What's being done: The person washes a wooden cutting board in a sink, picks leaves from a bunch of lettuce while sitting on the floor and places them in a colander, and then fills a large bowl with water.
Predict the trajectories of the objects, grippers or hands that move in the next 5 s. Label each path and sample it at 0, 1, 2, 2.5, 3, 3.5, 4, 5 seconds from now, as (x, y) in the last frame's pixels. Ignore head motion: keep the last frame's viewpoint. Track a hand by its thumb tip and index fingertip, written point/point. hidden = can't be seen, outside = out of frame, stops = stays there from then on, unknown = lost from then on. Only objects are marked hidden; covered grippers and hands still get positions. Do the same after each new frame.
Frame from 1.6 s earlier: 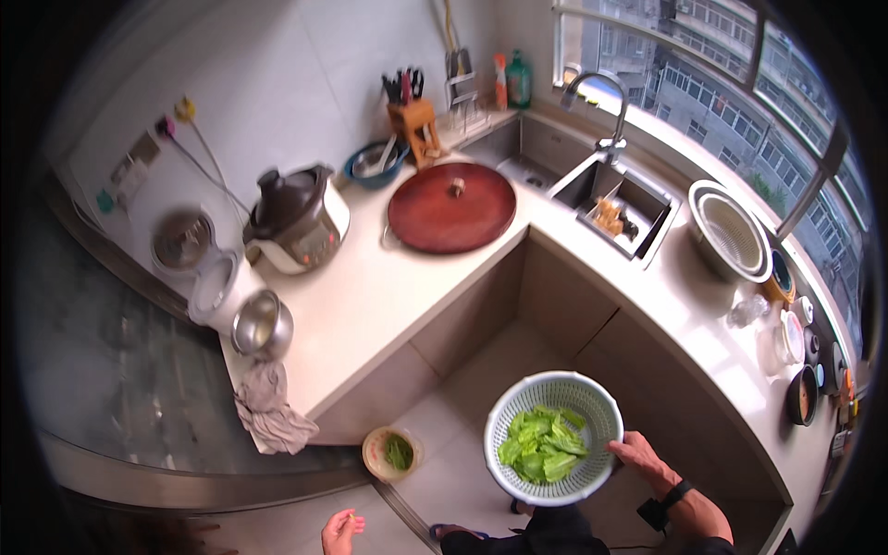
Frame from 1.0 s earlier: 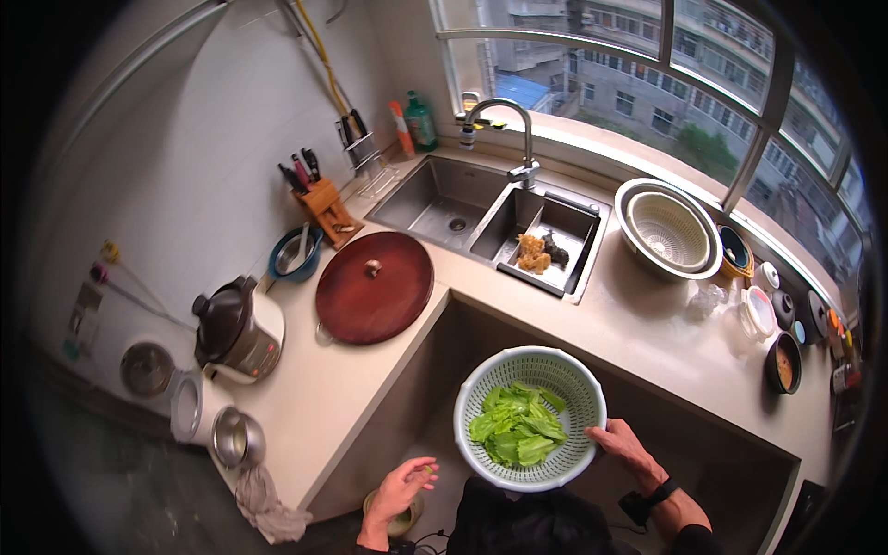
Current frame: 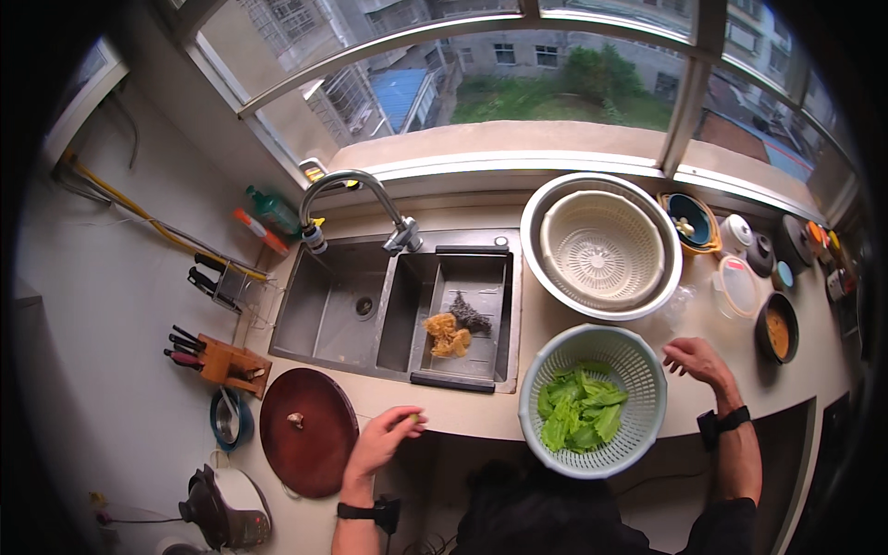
cream plastic colander: (601, 250) (605, 253) (657, 227) (609, 241) stops
large stainless steel bowl: (601, 248) (601, 248) (476, 287) (330, 349) (301, 320) (328, 310) (318, 311) (314, 288)
left hand: (412, 420)/(421, 412) (503, 285)/(507, 298) (377, 314)/(378, 323) (270, 407)/(277, 405) (263, 367)/(270, 368) (291, 333)/(290, 341) (274, 343)/(276, 353) (278, 342)/(281, 343)
right hand: (667, 349)/(665, 358) (657, 269)/(663, 265) (699, 268)/(699, 269) (661, 293)/(664, 297) (666, 351)/(668, 348) (441, 263)/(439, 249) (398, 276)/(399, 268) (405, 274)/(403, 265)

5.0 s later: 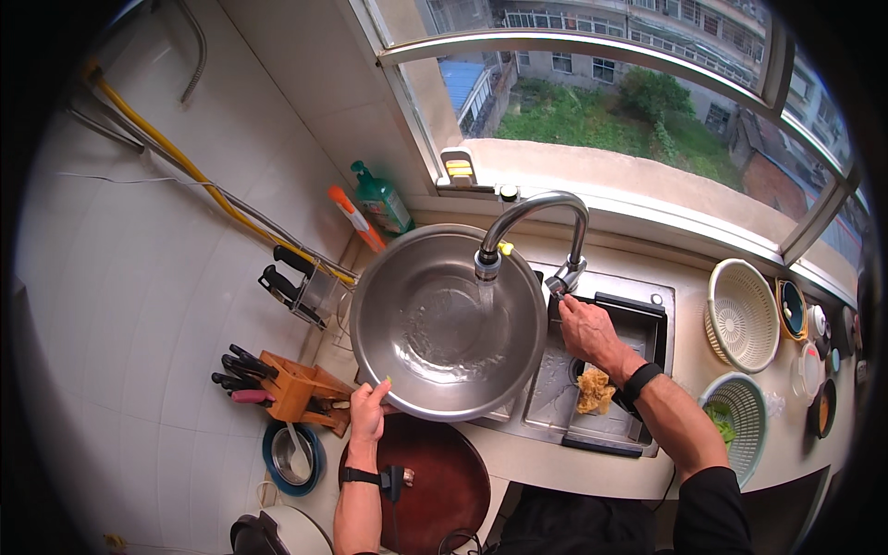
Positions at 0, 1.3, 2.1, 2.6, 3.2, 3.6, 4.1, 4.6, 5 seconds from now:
large stainless steel bowl: (447, 322) (422, 313) (458, 342) stops
left hand: (388, 382)/(391, 384) (372, 356)/(370, 357) (406, 359)/(407, 363) (438, 404)/(417, 389) (435, 383)/(422, 377) (451, 488)/(450, 481) (465, 551)/(464, 544) (405, 548)/(404, 551) (411, 541)/(397, 550)
right hand: (569, 325)/(568, 314) (569, 325)/(567, 309) (566, 324)/(565, 310) (565, 323)/(563, 309) (565, 414)/(567, 388) (563, 454)/(568, 431) (555, 451)/(559, 425) (560, 459)/(557, 434) (560, 460)/(558, 435)

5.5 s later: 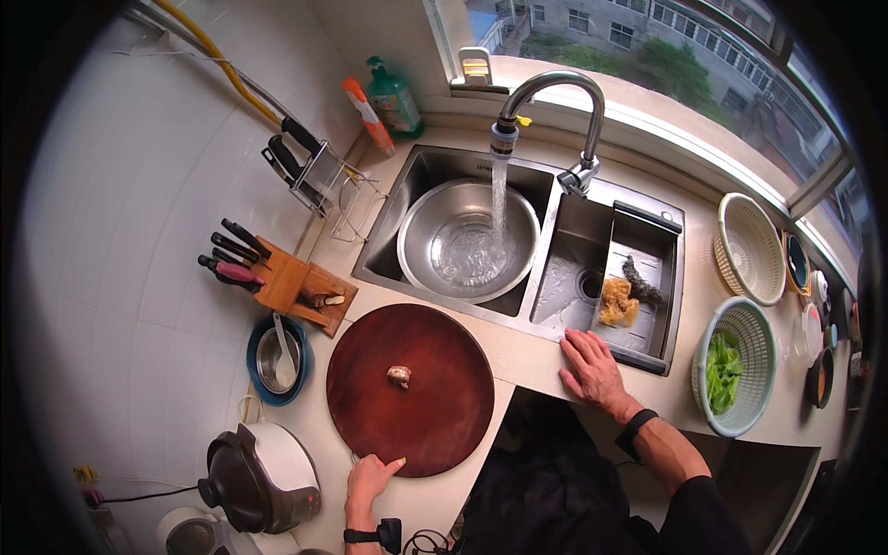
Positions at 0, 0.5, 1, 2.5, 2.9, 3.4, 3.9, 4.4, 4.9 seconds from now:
left hand: (403, 462)/(381, 472) (402, 461)/(378, 471) (400, 460)/(378, 469) (419, 455)/(396, 459) (418, 456)/(395, 460) (448, 431)/(439, 434) (564, 394)/(561, 387) (659, 364)/(653, 355) (679, 350)/(671, 354)
right hand: (566, 370)/(569, 339) (565, 370)/(567, 339) (564, 369)/(567, 338) (563, 369)/(566, 338) (562, 371)/(565, 339) (566, 377)/(567, 354) (653, 445)/(652, 436) (742, 427)/(734, 425) (733, 422)/(728, 427)

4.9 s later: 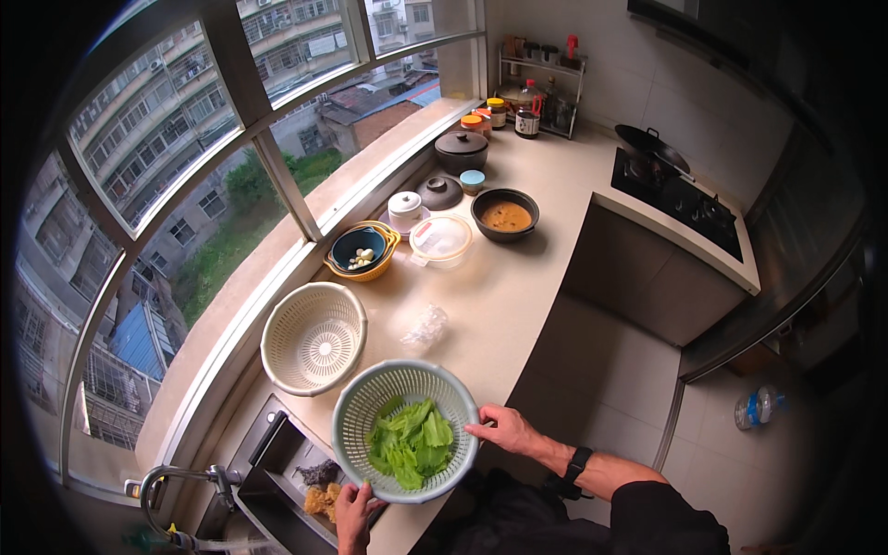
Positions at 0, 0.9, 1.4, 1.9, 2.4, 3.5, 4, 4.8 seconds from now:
pale blue colander of lettuce: (407, 430) (352, 517) (353, 520) (354, 519) (354, 519) (356, 518) (354, 523) outside
left hand: (364, 483)/(370, 486) outside outside outside outside outside outside outside
right hand: (467, 425)/(475, 423) (401, 494)/(407, 484) (402, 497)/(407, 487) (403, 495)/(409, 485) (405, 494)/(409, 484) (404, 493)/(411, 485) (403, 498)/(409, 488) (363, 535)/(369, 525)

